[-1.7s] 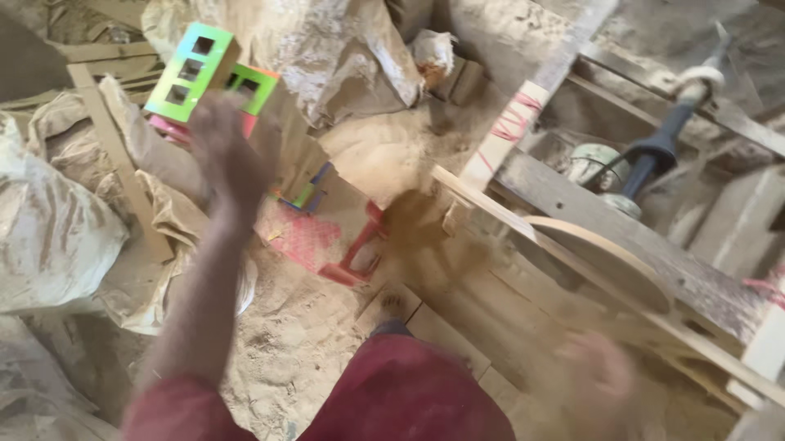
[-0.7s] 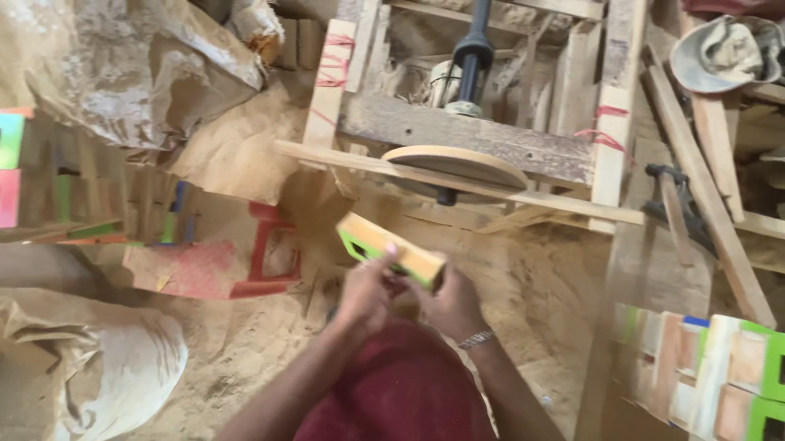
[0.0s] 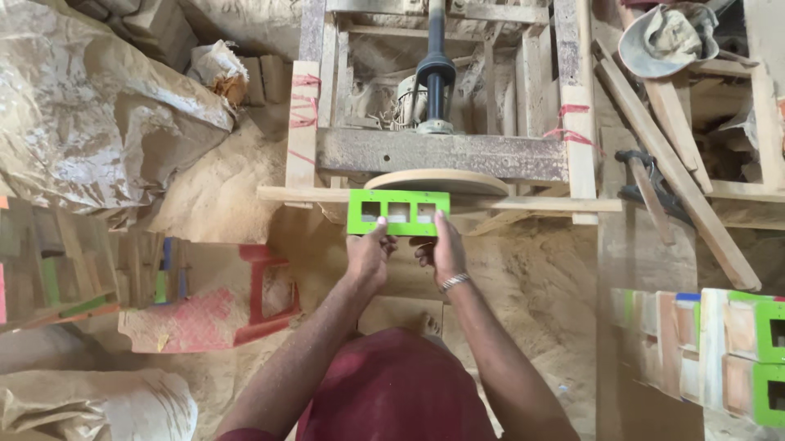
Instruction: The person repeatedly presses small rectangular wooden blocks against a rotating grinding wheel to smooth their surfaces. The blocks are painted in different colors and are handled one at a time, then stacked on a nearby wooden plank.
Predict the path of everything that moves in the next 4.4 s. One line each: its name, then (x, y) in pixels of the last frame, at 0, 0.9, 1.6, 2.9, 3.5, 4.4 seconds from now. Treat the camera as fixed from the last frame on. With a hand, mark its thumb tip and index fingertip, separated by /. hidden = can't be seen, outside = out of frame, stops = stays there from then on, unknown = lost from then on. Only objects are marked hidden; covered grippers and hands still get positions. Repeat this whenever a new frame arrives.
green wooden block with three square holes: (399, 213) (514, 222) (404, 249) (385, 232) (404, 211) (430, 277)
left hand: (384, 220)/(383, 217) (495, 241)/(472, 240) (393, 233)/(403, 245) (373, 235)/(369, 221) (394, 218)/(385, 208) (427, 265)/(431, 260)
right hand: (442, 214)/(424, 224) (552, 220)/(531, 235) (423, 233)/(412, 242) (442, 237)/(424, 250) (454, 207)/(441, 231) (455, 251)/(458, 251)

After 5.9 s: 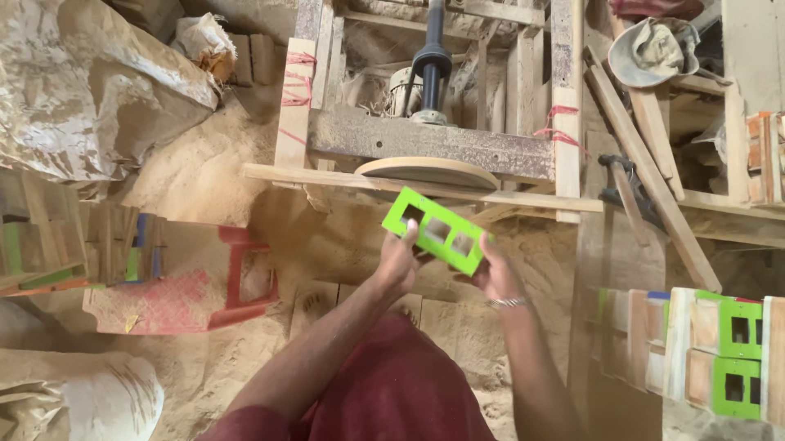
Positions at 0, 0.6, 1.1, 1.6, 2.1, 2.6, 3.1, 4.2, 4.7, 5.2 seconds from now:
green wooden block with three square holes: (435, 230) (418, 231) (396, 247) (389, 231) (408, 257) (422, 224) (410, 266) (450, 271) (696, 400) outside
left hand: (412, 222)/(423, 217) (405, 206)/(415, 215) (387, 249)/(393, 247) (359, 234)/(376, 248) (368, 246)/(372, 235) (397, 209)/(409, 209) (417, 246)/(422, 231) (418, 295)/(410, 262) (635, 409)/(626, 383) (632, 387)/(621, 381)
right hand: (484, 229)/(460, 230) (455, 253)/(418, 259) (433, 221)/(418, 218) (420, 200)/(416, 214) (443, 250)/(430, 246) (453, 214)/(444, 225) (441, 245)/(430, 244) (502, 282)/(484, 277) (623, 426)/(702, 412) outside

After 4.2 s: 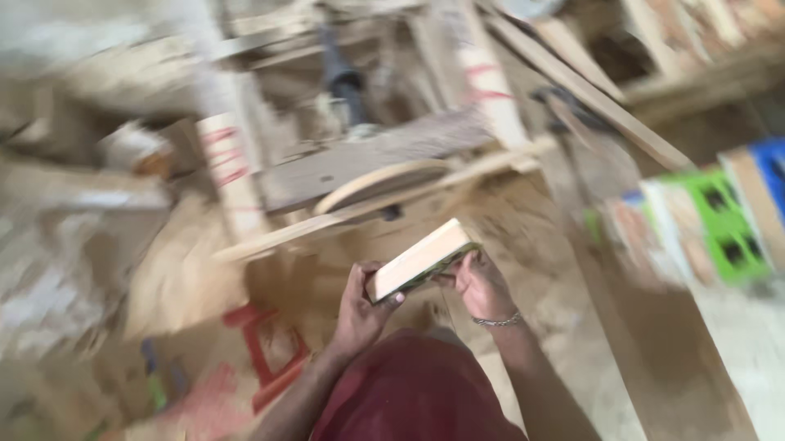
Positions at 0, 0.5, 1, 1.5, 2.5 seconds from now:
green wooden block with three square holes: (422, 261) (670, 285) (743, 235) hidden hidden
left hand: (402, 294)/(383, 268) (624, 315)/(610, 295) (622, 295)/(613, 294) (357, 305)/(360, 305) (148, 400)/(72, 428)
right hand: (471, 251)/(456, 253) (617, 335)/(675, 295) (780, 291)/(756, 248) (575, 270)/(575, 245) (403, 314)/(391, 298)

